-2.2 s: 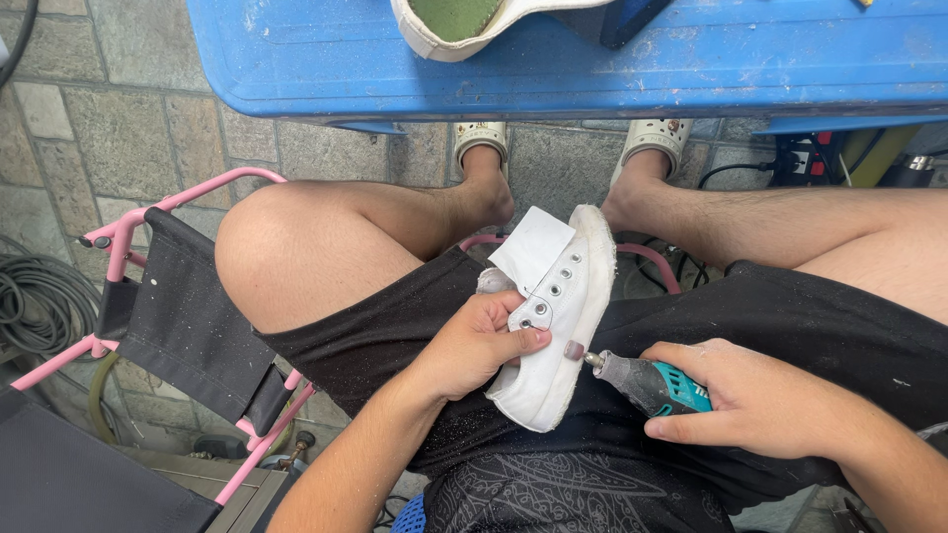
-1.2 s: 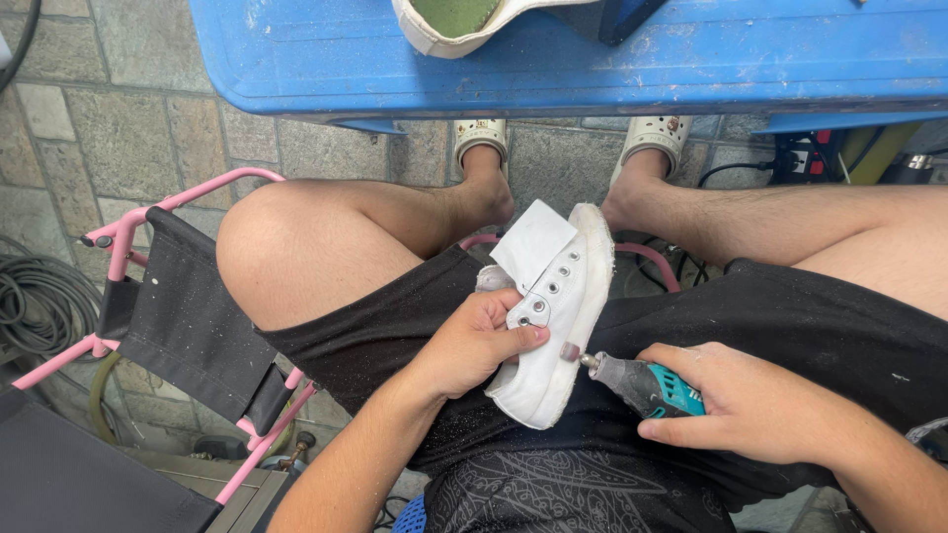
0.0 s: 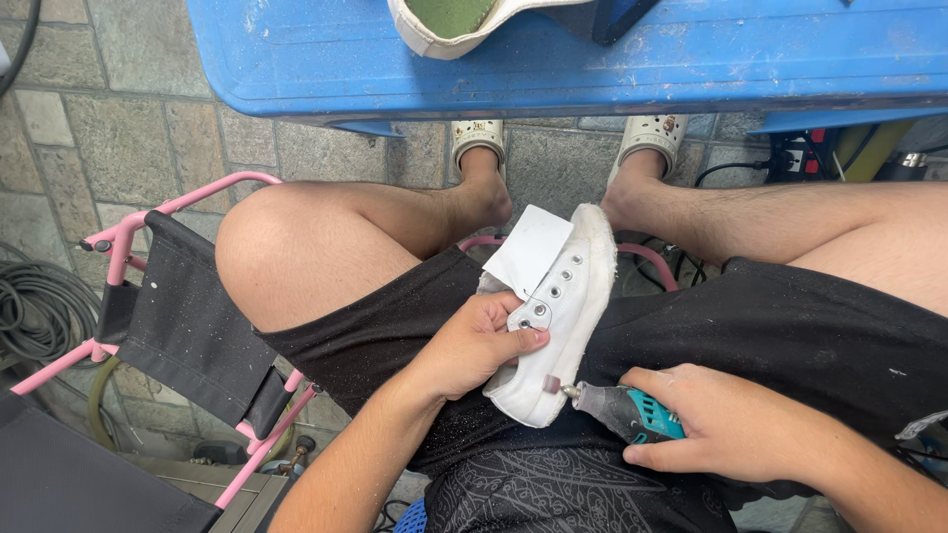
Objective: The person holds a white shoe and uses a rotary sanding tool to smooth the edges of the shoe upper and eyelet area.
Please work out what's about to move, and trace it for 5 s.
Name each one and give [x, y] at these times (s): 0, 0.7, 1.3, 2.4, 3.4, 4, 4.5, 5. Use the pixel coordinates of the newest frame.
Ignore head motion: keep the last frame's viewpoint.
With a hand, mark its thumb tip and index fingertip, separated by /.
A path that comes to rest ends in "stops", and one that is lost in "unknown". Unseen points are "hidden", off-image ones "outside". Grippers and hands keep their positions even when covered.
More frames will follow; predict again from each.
white canvas shoe upper: [557, 321] [555, 323] [571, 326] [575, 322] [574, 322] [576, 321] [540, 290] [533, 322]
teal and black rotary tool: [634, 413] [632, 414] [717, 370] [675, 388] [668, 395] [659, 415] [769, 371] [695, 345]
left hand: [546, 336]/[557, 320] [545, 337]/[558, 321] [571, 330]/[576, 332] [568, 318]/[586, 312] [567, 319]/[586, 310] [569, 324]/[585, 310] [522, 329]/[512, 325] [541, 330]/[551, 331]
right hand: [630, 459]/[615, 395] [630, 456]/[617, 394] [689, 413]/[690, 353] [652, 429]/[659, 359] [648, 439]/[652, 372] [647, 460]/[634, 393] [730, 413]/[728, 328] [663, 384]/[678, 320]

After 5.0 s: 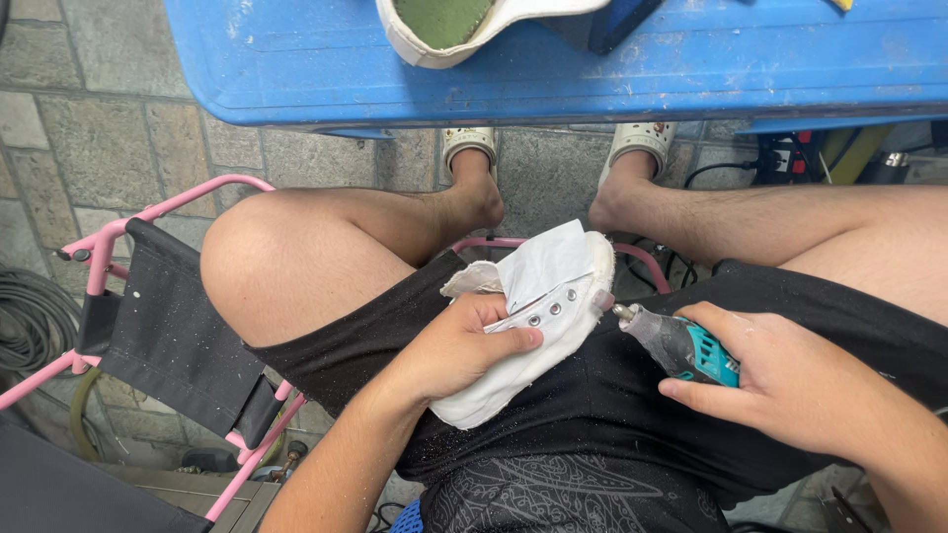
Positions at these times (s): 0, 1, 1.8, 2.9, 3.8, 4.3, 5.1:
white canvas shoe upper: [529, 329] [522, 330] [523, 328] [597, 434] [601, 415] [578, 397] [586, 400]
teal and black rotary tool: [690, 349] [645, 394] [628, 398] [809, 390] [795, 388] [720, 404] [734, 377]
left hand: [537, 337]/[546, 337] [532, 332]/[544, 330] [530, 329]/[546, 324] outside/[636, 469] [629, 473]/[601, 318] [626, 424]/[573, 293] [586, 419]/[593, 325]
right hand: [659, 389]/[672, 324] [624, 437]/[621, 367] [613, 441]/[611, 378] [743, 404]/[776, 327] [722, 399]/[755, 351] [666, 436]/[690, 365] [678, 368]/[698, 311]

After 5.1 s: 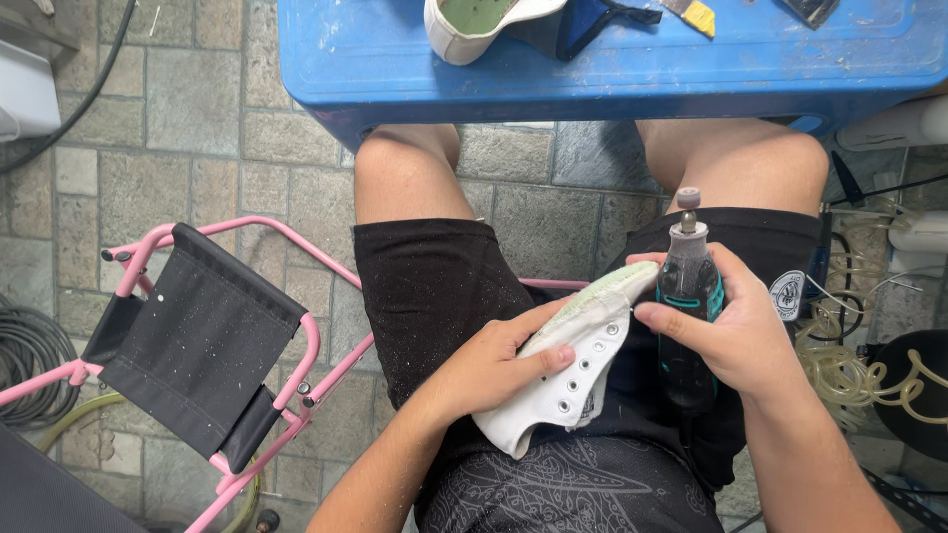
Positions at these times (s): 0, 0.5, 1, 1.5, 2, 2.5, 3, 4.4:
white canvas shoe upper: [570, 355] [578, 338] [591, 348] [433, 320] [476, 318] [474, 309] [475, 317] [474, 339]
teal and black rotary tool: [689, 314] [717, 305] [724, 295] [703, 315] [658, 289] [642, 264] [634, 295] [614, 293]
left hand: [571, 364]/[574, 302] [541, 449]/[524, 331] [551, 463]/[524, 332] [446, 244]/[456, 180] [517, 249]/[550, 223] [515, 243]/[549, 223] [513, 249]/[542, 229] [512, 256]/[531, 238]
right hand: [644, 311]/[654, 265] [692, 288]/[696, 259] [702, 279]/[696, 257] [676, 296]/[679, 274] [650, 321]/[629, 263] [628, 301]/[607, 241] [630, 332]/[601, 274] [597, 322]/[585, 271]

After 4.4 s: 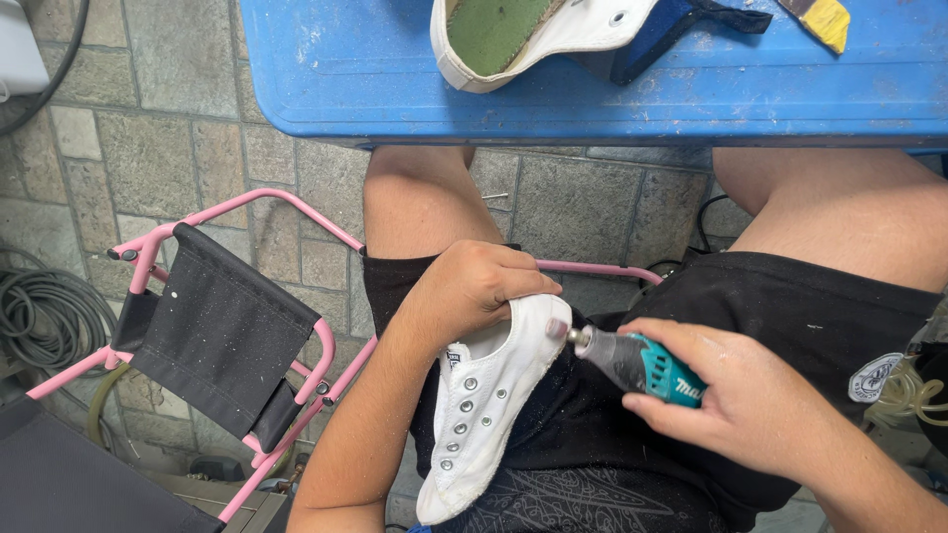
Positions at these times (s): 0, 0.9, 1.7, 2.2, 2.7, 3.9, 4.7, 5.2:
white canvas shoe upper: [490, 403] [495, 400] [508, 414] [511, 410] [505, 409] [502, 412] stops
teal and black rotary tool: [649, 369] [636, 388] [652, 352] [659, 388] [638, 392] [643, 395] [631, 403] [619, 424]
left hand: [536, 304]/[558, 286] [530, 294]/[564, 276] [491, 386]/[513, 354] [518, 357]/[520, 354] [510, 359]/[519, 352] [505, 386]/[531, 334] [501, 389]/[529, 336] [504, 383]/[526, 329]
right hand: [626, 406]/[618, 331] [617, 423]/[609, 357] [634, 379]/[615, 332] [638, 424]/[628, 361] [622, 430]/[611, 362] [621, 433]/[612, 361] [610, 441]/[605, 373] [604, 464]/[590, 399]

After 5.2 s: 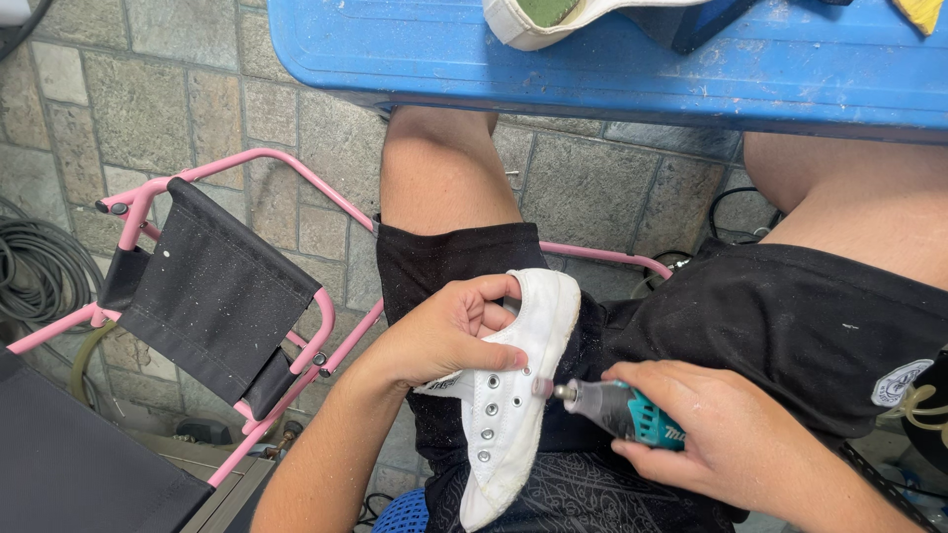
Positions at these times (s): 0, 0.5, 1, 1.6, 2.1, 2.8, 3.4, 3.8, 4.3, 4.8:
white canvas shoe upper: [512, 394] [516, 389] [519, 388] [521, 390] [549, 355] [559, 356] [563, 356] [570, 342] stops
teal and black rotary tool: [637, 415] [640, 418] [648, 406] [660, 411] [704, 387] [696, 387] [694, 407] [702, 417] [697, 410] [686, 433]
left hand: [522, 367]/[545, 311] [525, 357]/[544, 300] [526, 355]/[544, 301] [529, 361]/[543, 313] [550, 370]/[568, 320] [554, 384]/[579, 296] [558, 372]/[577, 284] [575, 341]/[580, 264] stops
right hand: [620, 454]/[607, 387] [619, 456]/[607, 379] [625, 445]/[616, 375] [641, 452]/[629, 375] [685, 430]/[671, 340] [688, 430]/[658, 339] [696, 450]/[653, 352] [715, 455]/[664, 360] [712, 451]/[666, 362] [710, 472]/[652, 383]

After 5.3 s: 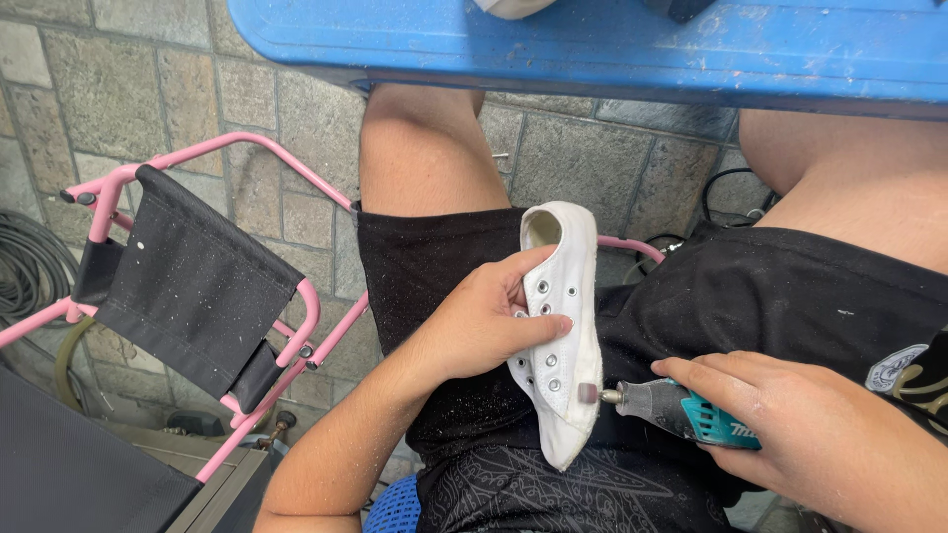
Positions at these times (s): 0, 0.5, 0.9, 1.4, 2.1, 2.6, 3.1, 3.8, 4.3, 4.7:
white canvas shoe upper: [561, 332] [582, 324] [582, 321] [582, 325] [592, 284] [617, 273] [620, 253] [598, 276] [617, 291] [619, 293]
teal and black rotary tool: [696, 413] [766, 374] [726, 373] [720, 372] [774, 363] [761, 356] [738, 364] [728, 402] [718, 389] [713, 387]
left hand: [564, 329]/[571, 255] [564, 349]/[587, 267] [598, 355]/[590, 273] [584, 361]/[589, 272] [603, 354]/[613, 306] [596, 321]/[617, 295] [598, 321]/[616, 280] [592, 305]/[589, 293] [615, 307]/[611, 306] [615, 311]/[613, 312]
right hand: [720, 456]/[658, 361] [746, 422]/[710, 325] [731, 391]/[670, 322] [722, 384]/[658, 317] [803, 391]/[728, 318] [782, 380]/[706, 314] [743, 398]/[685, 331] [694, 436]/[694, 372] [697, 425]/[697, 351] [696, 422]/[695, 353]

